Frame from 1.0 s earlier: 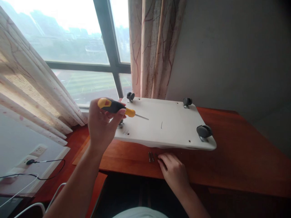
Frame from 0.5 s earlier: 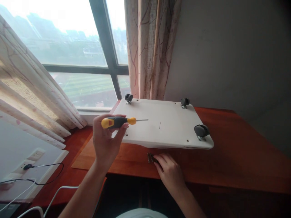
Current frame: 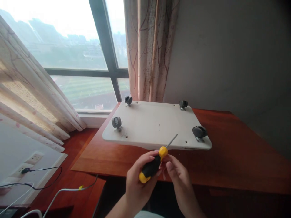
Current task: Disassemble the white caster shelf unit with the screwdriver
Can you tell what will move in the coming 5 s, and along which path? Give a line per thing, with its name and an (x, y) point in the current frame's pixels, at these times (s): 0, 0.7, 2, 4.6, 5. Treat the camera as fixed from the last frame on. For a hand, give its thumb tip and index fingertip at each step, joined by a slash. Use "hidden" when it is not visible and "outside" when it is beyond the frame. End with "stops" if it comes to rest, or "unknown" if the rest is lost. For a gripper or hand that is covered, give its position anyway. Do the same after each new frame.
yellow and black screwdriver: (156, 162) (220, 161) (202, 153) stops
white shelf board with casters: (156, 124) (156, 124) (157, 124) (162, 101) (156, 118)
white scalloped rail: hidden hidden hidden (164, 74) (154, 125)
white scalloped rail: (152, 148) (152, 148) (152, 148) hidden (155, 99)
left hand: (157, 170)/(154, 160) (146, 168)/(150, 157) (111, 146)/(113, 145) unknown
right hand: (166, 162)/(158, 156) (215, 160)/(214, 157) (201, 144)/(201, 146) (205, 114)/(213, 116) (201, 121)/(196, 116)

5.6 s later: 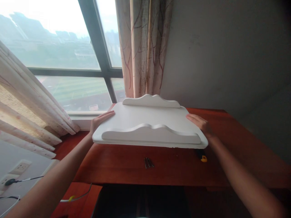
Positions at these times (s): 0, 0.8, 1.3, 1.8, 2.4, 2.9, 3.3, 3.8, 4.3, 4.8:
white shelf board with casters: (151, 121) (150, 123) (149, 124) (149, 122) (150, 121) (150, 122) (150, 122) (149, 123) (151, 129) (150, 128)
white scalloped rail: (151, 134) (150, 138) (150, 137) (151, 134) (152, 134) (152, 134) (152, 134) (152, 134) (150, 144) (150, 144)
left hand: (112, 122)/(114, 115) (109, 123)/(114, 119) (114, 142)/(115, 133) (118, 137)/(119, 131) (118, 138)/(119, 131) (118, 138)/(119, 131) (118, 138)/(119, 131) (118, 138)/(119, 131) (112, 147)/(112, 139) (109, 148)/(111, 140)
right hand: (192, 122)/(185, 118) (192, 122)/(185, 118) (193, 140)/(190, 134) (186, 147)/(182, 143) (167, 156)/(158, 144) (157, 160)/(150, 157) (158, 162)/(150, 161) (188, 141)/(186, 133) (190, 151)/(188, 144) (193, 151)/(190, 145)

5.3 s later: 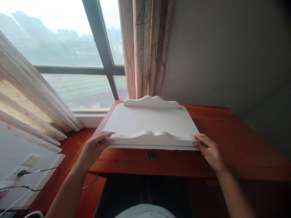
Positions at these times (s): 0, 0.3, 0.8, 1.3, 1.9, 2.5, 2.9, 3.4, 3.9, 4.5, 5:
white scalloped rail: (152, 139) (152, 137) (152, 127) stops
white scalloped rail: (152, 102) (152, 102) (152, 102) (152, 102) (152, 102) (152, 102) (152, 103) (152, 102) (154, 96) (153, 107) (153, 111)
left hand: (114, 140)/(115, 134) (115, 140)/(114, 133) (118, 130)/(117, 123) (117, 131)/(118, 125) (115, 131)/(117, 125) (127, 103)/(125, 100) (128, 102)/(126, 101) (128, 102)/(126, 101) (127, 96)/(127, 95) (125, 108)/(124, 106) (123, 113)/(123, 109)
right hand: (194, 142)/(191, 137) (195, 141)/(192, 136) (190, 130)/(188, 125) (190, 132)/(185, 129) (190, 133)/(186, 130) (178, 104)/(178, 102) (177, 104)/(177, 102) (177, 103)/(177, 102) (183, 96)/(181, 95) (181, 109)/(180, 107) (183, 116)/(180, 113)

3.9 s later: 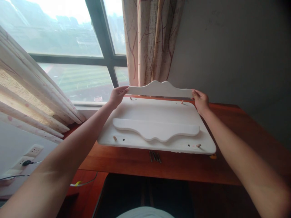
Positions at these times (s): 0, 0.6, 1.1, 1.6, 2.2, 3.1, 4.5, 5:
yellow and black screwdriver: (213, 156) (213, 156) (213, 156) (213, 156) (213, 156) (213, 156) (213, 156) (206, 140)
white shelf board with casters: (156, 121) (156, 121) (156, 121) (156, 121) (156, 121) (157, 118) (139, 103) (138, 103)
white scalloped rail: (159, 90) (157, 103) (157, 108) (157, 109) (140, 95) stops
left hand: (128, 90)/(128, 88) (126, 103)/(125, 100) (123, 108)/(124, 104) (123, 110)/(123, 105) (108, 115)/(107, 110) (105, 129)/(105, 121) (94, 109)/(94, 106) (108, 129)/(102, 121)
right hand: (192, 92)/(189, 91) (189, 106)/(187, 104) (190, 114)/(188, 111) (190, 116)/(187, 112) (209, 126)/(206, 120) (206, 144)/(204, 133) (176, 120)/(175, 113) (200, 136)/(201, 128)

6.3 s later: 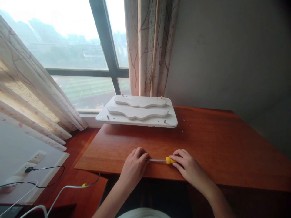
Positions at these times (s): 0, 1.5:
yellow and black screwdriver: (170, 160) (141, 140)
bunch of metal screws: (147, 159) (118, 138)
left hand: (146, 159)/(149, 157) (118, 139)/(121, 137)
right hand: (175, 162)/(168, 160) (143, 142)/(141, 142)

